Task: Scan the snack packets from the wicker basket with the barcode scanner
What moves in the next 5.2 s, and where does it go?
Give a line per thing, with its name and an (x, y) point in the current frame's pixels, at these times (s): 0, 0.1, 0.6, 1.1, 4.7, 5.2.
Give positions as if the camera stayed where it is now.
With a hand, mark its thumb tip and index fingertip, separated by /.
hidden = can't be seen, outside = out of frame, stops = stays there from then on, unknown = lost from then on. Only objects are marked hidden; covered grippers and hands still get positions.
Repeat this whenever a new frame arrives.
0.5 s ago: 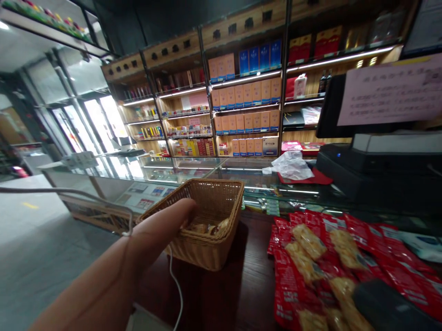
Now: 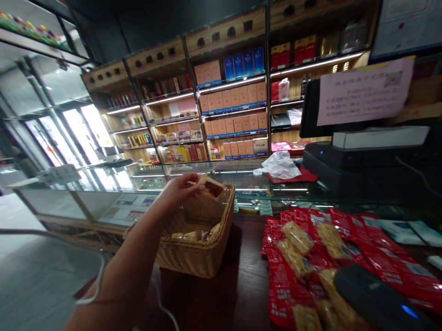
black handheld barcode scanner: hidden hidden (371, 273) (385, 279) hidden hidden
clear-wrapped golden snack packet: (211, 187) (221, 190) (317, 279) (330, 304) (323, 260) (323, 260)
clear-wrapped golden snack packet: hidden hidden hidden hidden (212, 235) (210, 197)
left hand: (208, 189)/(203, 185) (218, 198)/(213, 188) (298, 266)/(288, 263) (295, 293)/(301, 274) (212, 245)/(218, 236) (214, 189)/(208, 189)

